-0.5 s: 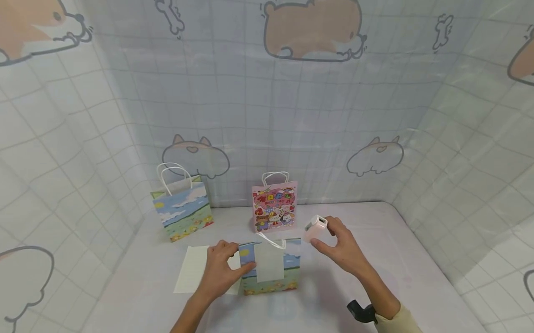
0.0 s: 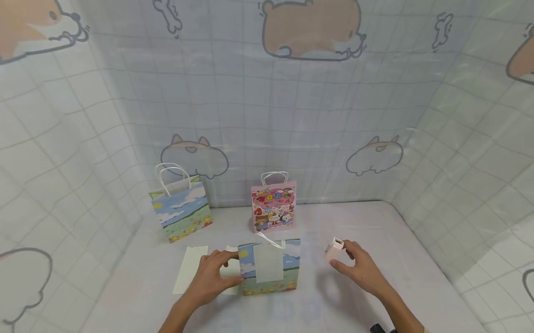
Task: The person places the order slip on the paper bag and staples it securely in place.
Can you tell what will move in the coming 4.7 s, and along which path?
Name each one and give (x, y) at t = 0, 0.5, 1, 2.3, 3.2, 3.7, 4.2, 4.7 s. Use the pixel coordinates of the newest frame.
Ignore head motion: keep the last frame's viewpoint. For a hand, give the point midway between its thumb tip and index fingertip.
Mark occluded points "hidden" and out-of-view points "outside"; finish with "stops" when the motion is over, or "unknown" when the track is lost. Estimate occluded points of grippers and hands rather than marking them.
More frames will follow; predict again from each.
landscape-print paper bag with stapled slip: (270, 267) (283, 262) (302, 252) (337, 241) (350, 238) (352, 239) stops
small pink stapler: (334, 251) (335, 271) (330, 286) (326, 298) (330, 292) stops
left hand: (236, 270) (250, 266) (269, 258) (307, 244) (321, 242) (323, 243) (309, 240) (252, 237)
right hand: (327, 259) (329, 280) (323, 292) (318, 297) (322, 290) (322, 290) (322, 288) (322, 278)

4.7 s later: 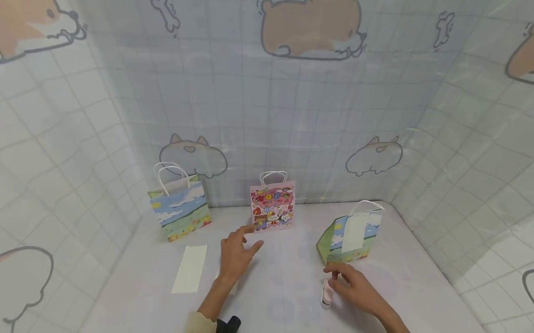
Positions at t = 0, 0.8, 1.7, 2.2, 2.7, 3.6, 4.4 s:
pink cartoon paper bag: (273, 206) (273, 206) (273, 206) (273, 206) (273, 206) (269, 209) (264, 216)
left hand: (251, 237) (212, 248) (213, 250) (218, 249) (220, 251) (219, 252) (219, 256)
right hand: (321, 278) (292, 239) (291, 198) (287, 196) (283, 198) (280, 201) (275, 209)

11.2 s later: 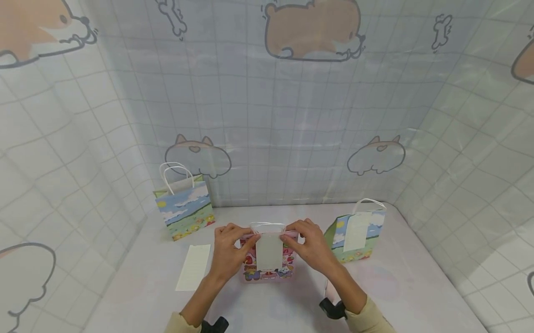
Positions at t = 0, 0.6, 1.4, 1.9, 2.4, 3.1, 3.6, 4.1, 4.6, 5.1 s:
small pink stapler: (330, 291) (330, 291) (330, 291) (330, 291) (329, 293) (327, 292) (324, 291) (323, 292) (321, 292) (319, 275)
right hand: (274, 239) (287, 244) (315, 272) (322, 284) (323, 288) (319, 288) (316, 286) (314, 289) (312, 289) (310, 274)

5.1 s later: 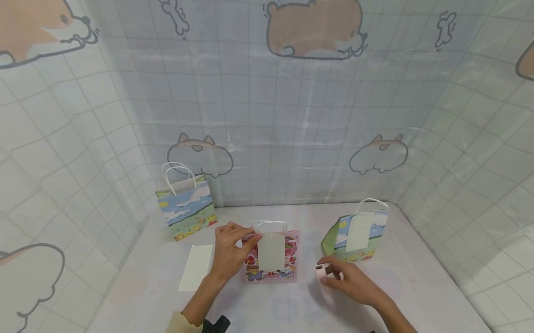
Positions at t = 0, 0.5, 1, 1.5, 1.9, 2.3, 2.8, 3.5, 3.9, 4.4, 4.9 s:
small pink stapler: (322, 276) (320, 259) (314, 242) (310, 226) (306, 217) (296, 210) (279, 209) (269, 219) (268, 223) stops
right hand: (313, 274) (312, 259) (307, 242) (301, 226) (297, 216) (288, 208) (272, 208) (262, 219) (260, 223) stops

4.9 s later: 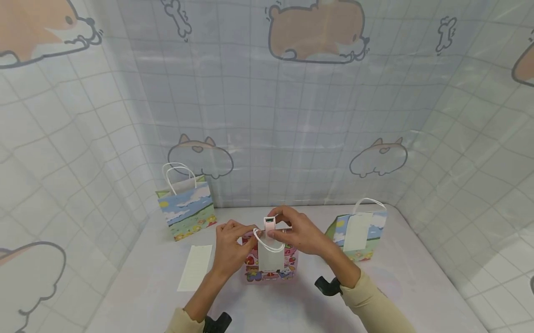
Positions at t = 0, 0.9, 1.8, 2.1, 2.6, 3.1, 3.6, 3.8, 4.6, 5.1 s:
right hand: (261, 228) (262, 227) (263, 227) (262, 230) (262, 236) (263, 235) (263, 235) (263, 235) stops

